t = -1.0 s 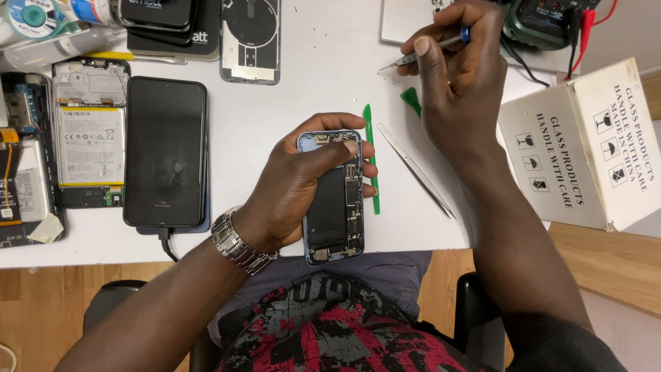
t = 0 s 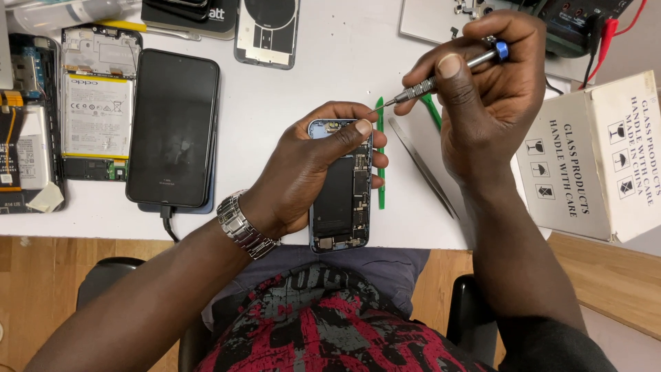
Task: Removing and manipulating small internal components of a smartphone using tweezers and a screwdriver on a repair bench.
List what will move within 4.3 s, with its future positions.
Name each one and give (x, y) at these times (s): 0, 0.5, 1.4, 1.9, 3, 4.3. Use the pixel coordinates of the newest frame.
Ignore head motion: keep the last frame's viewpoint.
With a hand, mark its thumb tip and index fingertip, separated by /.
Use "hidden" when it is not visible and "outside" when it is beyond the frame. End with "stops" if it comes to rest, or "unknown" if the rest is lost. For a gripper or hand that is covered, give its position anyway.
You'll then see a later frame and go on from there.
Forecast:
precision screwdriver with blue cap: (441, 79) (437, 81) (440, 90) (421, 105) (405, 107) (470, 47)
left hand: (370, 125)/(376, 120) (367, 120)/(377, 121) (372, 139)/(378, 110) stops
right hand: (444, 59)/(472, 37) (442, 56)/(468, 40) (446, 70)/(470, 50) (413, 97)/(437, 77) (389, 113)/(402, 81) (451, 50)/outside

